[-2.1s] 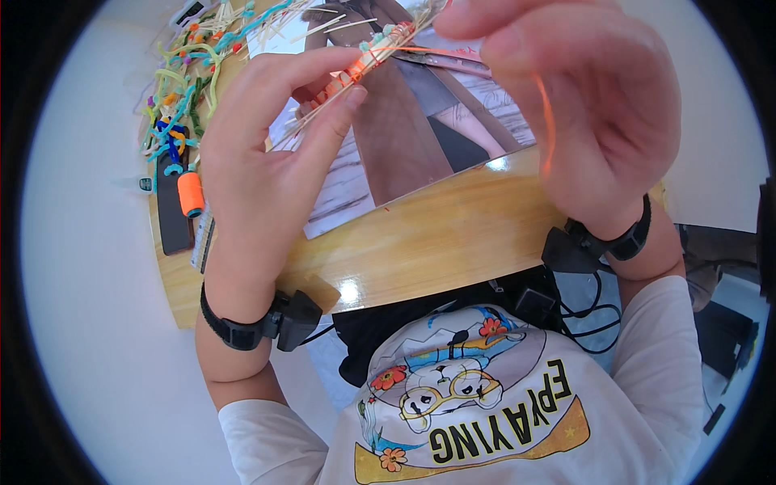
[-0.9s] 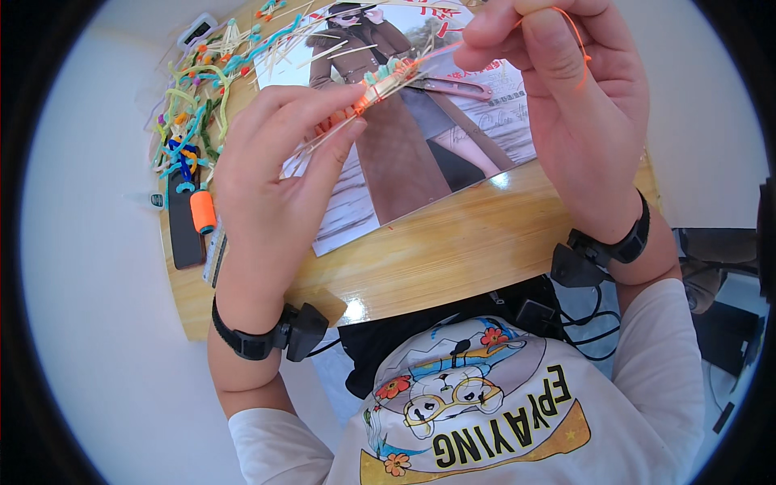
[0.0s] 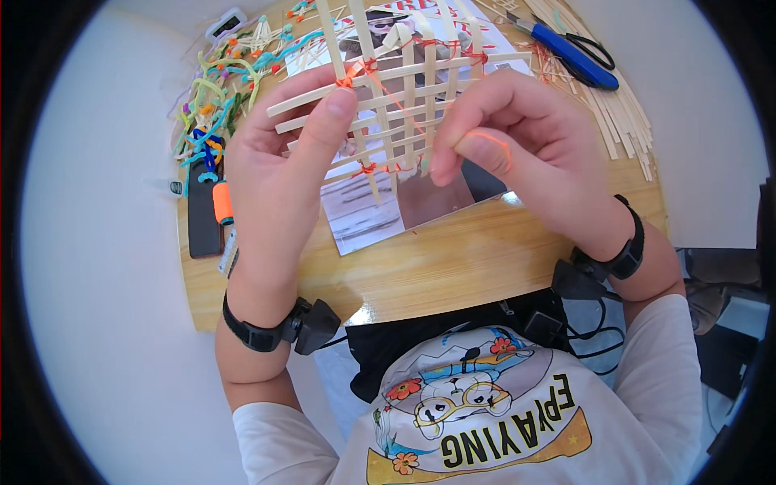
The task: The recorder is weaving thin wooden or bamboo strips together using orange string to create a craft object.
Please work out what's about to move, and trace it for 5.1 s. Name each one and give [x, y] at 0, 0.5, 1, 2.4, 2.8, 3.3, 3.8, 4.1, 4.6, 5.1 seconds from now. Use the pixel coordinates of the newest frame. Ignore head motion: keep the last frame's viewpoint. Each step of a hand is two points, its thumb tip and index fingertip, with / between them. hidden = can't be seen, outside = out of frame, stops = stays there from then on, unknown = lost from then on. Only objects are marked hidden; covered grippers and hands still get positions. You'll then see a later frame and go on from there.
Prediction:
woven bamboo strip lattice: [400, 107] [404, 102] [401, 88] [387, 87] [391, 89] [441, 116] [425, 109] [388, 80] [399, 101] [397, 100]
orange string: [415, 125] [446, 95] [475, 93] [488, 96] [469, 113] [422, 155] [407, 194] [412, 194] [422, 195] [423, 196]
left hand: [347, 96]/[339, 73] [357, 112]/[345, 76] [379, 137]/[395, 107] [379, 142]/[403, 114] [371, 126]/[372, 93] [393, 138]/[382, 100] [388, 156]/[391, 127] [359, 144]/[366, 116] [388, 157]/[402, 137] [382, 156]/[400, 134]
right hand: [474, 137]/[461, 131] [503, 85]/[483, 76] [545, 53]/[531, 40] [550, 56]/[534, 43] [530, 136]/[511, 122] [437, 200]/[425, 198] [429, 202]/[417, 195] [499, 144]/[503, 113] [462, 141]/[465, 120] [458, 129]/[457, 108]

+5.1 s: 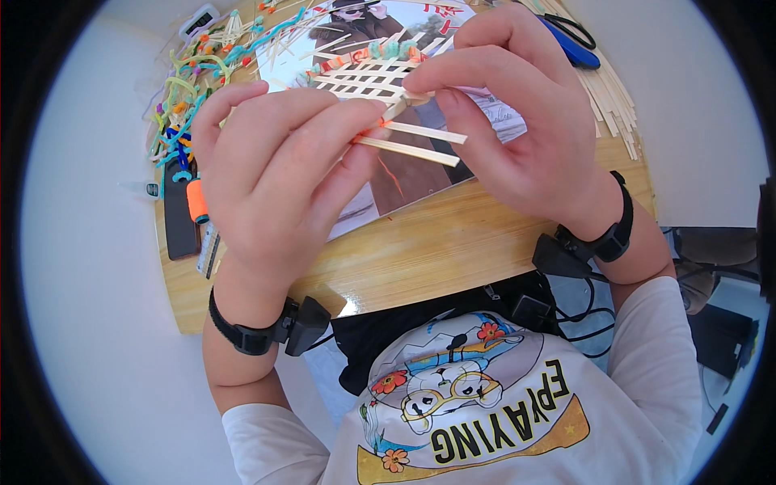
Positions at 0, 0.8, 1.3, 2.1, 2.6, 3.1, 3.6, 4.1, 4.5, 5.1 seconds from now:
woven bamboo strip lattice: [364, 80] [360, 76] [348, 66] [341, 60] [355, 64] [389, 106] [381, 106] stops
orange string: [393, 177] [371, 165] [356, 157] [367, 75] [393, 38] hidden hidden hidden hidden [454, 107]
left hand: [349, 138]/[365, 112] [344, 130]/[349, 107] [318, 119]/[306, 92] [243, 68]/[262, 59] [275, 61]/[283, 44] [352, 167]/[364, 143] [372, 185]/[372, 137] [342, 153]/[309, 169] [329, 144]/[298, 160] [347, 150]/[348, 131]
right hand: [427, 105]/[424, 81] [448, 92]/[446, 57] [442, 139]/[416, 95] [430, 91]/[409, 96] [477, 31]/[456, 37] [467, 90]/[462, 101] [472, 99]/[470, 104] [476, 110]/[477, 115] [470, 104]/[468, 110] [469, 102]/[465, 109]

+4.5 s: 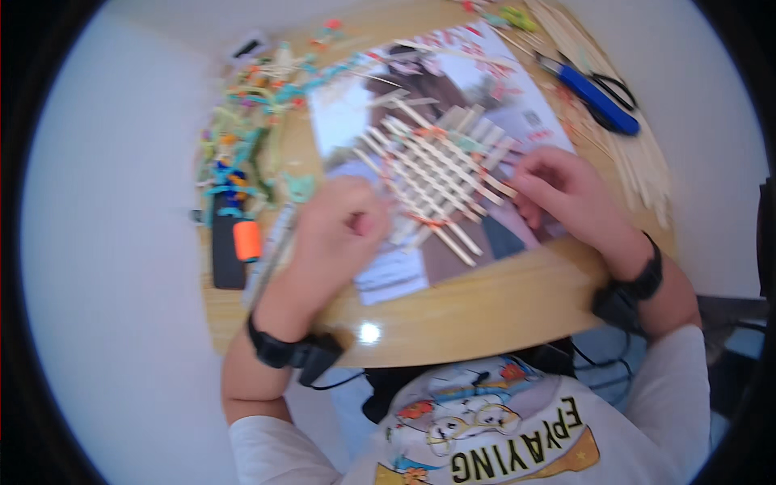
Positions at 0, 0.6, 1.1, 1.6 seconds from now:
woven bamboo strip lattice: [434, 177] [434, 177] [432, 178] [412, 171]
left hand: [383, 207]/[355, 222] [400, 215]/[403, 199] [377, 194]/[384, 172] [384, 214]/[389, 198]

